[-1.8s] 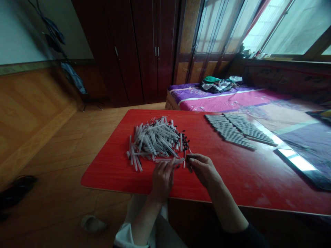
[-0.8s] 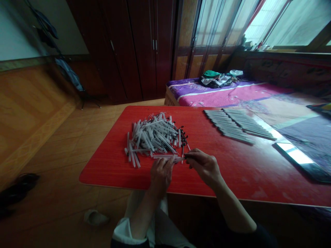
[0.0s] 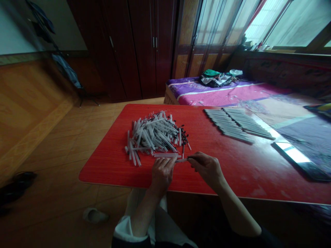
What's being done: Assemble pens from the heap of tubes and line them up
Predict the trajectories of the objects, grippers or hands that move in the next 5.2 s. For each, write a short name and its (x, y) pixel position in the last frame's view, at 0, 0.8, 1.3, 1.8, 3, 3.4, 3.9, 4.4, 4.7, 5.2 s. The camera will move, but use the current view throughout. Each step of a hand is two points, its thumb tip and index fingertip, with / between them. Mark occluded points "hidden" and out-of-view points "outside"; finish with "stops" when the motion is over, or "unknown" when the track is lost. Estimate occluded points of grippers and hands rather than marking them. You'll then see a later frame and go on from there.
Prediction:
translucent pen barrel: (177, 161) (177, 162) (177, 162) (177, 162) (171, 161) (168, 159) (159, 158) (146, 158) stops
grey pen with black tip: hidden hidden hidden hidden hidden hidden hidden hidden (160, 146) (167, 150)
left hand: (174, 164)/(177, 155) (174, 164)/(177, 156) (174, 165)/(178, 157) (175, 165)/(178, 157) (173, 164)/(176, 159) (171, 162)/(174, 158) (165, 161)/(166, 157) (154, 157)/(155, 155) (152, 156)/(151, 152) (156, 154)/(155, 152)
right hand: (189, 159)/(187, 160) (190, 159)/(187, 157) (189, 159)/(188, 161) (188, 160)/(186, 158) (182, 156)/(182, 159) (180, 156)/(176, 155) (177, 148)/(176, 150) (160, 150)/(162, 151) (161, 149)/(162, 149) (178, 145)/(178, 147)

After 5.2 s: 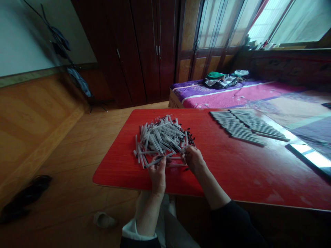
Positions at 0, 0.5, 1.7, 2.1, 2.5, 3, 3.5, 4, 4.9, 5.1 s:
translucent pen barrel: (155, 163) (156, 162) (156, 161) (157, 161) (178, 158) (179, 159) (177, 158) (173, 161) (175, 160) (175, 159)
grey pen with black tip: (175, 153) (175, 153) (172, 158) (175, 156) (188, 156) (251, 143) (248, 142) stops
left hand: (164, 157)/(163, 156) (166, 157)/(164, 156) (168, 159)/(167, 158) (167, 158)/(166, 157) (175, 163)/(173, 156) (177, 164)/(176, 160) (175, 163)/(176, 159) (180, 167)/(183, 166) (174, 163)/(174, 160) (173, 163)/(174, 160)
right hand: (185, 148)/(185, 150) (180, 150)/(181, 152) (177, 156)/(177, 160) (176, 156)/(175, 151) (201, 158)/(196, 158) (260, 145)/(256, 144) (255, 145)/(252, 141) (236, 149)/(234, 145) (190, 160)/(189, 164) (188, 161)/(189, 164)

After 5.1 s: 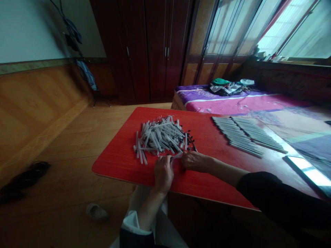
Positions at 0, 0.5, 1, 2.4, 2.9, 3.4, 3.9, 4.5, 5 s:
translucent pen barrel: (173, 158) (171, 156) (173, 157) (177, 159) (180, 163) stops
thin pen refill: (185, 158) (196, 145) (198, 145) (190, 163) (192, 162) hidden hidden hidden hidden
left hand: (171, 161)/(173, 158) (170, 160)/(171, 157) (171, 160)/(172, 158) (174, 163)/(177, 158) (177, 165)/(181, 162) stops
right hand: (185, 161)/(186, 165) (201, 144)/(201, 145) (204, 143)/(205, 144) (190, 163)/(189, 164) (199, 159)/(197, 157) (193, 161)/(192, 159) (193, 161)/(192, 158) (192, 161)/(191, 159) (192, 161)/(190, 161)

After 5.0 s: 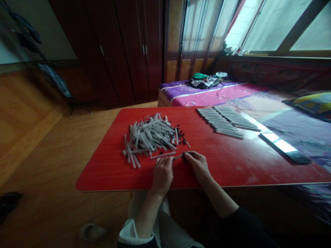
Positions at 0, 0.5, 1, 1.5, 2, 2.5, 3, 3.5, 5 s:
translucent pen barrel: (176, 158) (176, 158) (175, 159) (178, 159) (177, 160) (177, 160) (176, 159) (176, 154) (177, 119)
left hand: (171, 162)/(174, 158) (171, 162)/(175, 158) (171, 163)/(175, 159) (172, 164)/(176, 160) (172, 164)/(176, 160) (173, 163)/(176, 159) (171, 162)/(175, 158) (168, 157)/(175, 156) (167, 125)/(175, 126)
right hand: (185, 154)/(183, 154) (184, 154)/(183, 153) (183, 155)/(183, 154) (186, 155)/(184, 155) (185, 155)/(183, 156) (184, 154)/(182, 154) (184, 154)/(182, 154) (182, 149)/(182, 156) (194, 106)/(186, 118)

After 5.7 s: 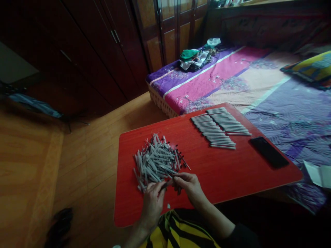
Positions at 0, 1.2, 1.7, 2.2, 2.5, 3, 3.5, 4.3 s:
translucent pen barrel: (169, 183) (139, 180) (143, 170) (171, 201) (173, 205) (180, 206) (187, 190) (227, 157)
left hand: (163, 187)/(168, 183) (139, 184)/(141, 181) (148, 166)/(149, 163) (162, 185)/(162, 180) (164, 188)/(162, 182) (170, 189)/(169, 185) (186, 184)/(185, 181) (171, 190)/(167, 184)
right hand: (174, 177)/(172, 178) (164, 134)/(167, 136) (173, 184)/(174, 181) (184, 206)/(185, 198) (183, 207)/(184, 199) (188, 208)/(188, 201) (190, 195)/(188, 194) (235, 159)/(232, 160)

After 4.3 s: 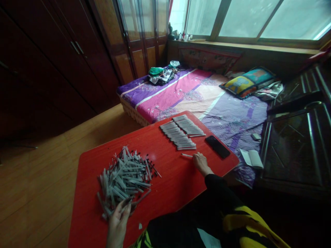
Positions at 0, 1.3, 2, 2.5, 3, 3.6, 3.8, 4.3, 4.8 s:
translucent pen barrel: (188, 156) (185, 151) (186, 150) (184, 148) stops
left hand: (133, 204)/(131, 199) (132, 206)/(135, 204) (126, 216)/(130, 214) (132, 217)/(136, 213) (138, 214)/(141, 211) (138, 214)/(141, 211) (137, 215)/(141, 212) (133, 219)/(137, 216) (129, 221)/(133, 217)
right hand: (195, 158)/(193, 159) (166, 166)/(167, 162) (186, 148)/(194, 143) (185, 141)/(192, 137) (181, 138)/(185, 133) (187, 139)/(189, 136) unknown

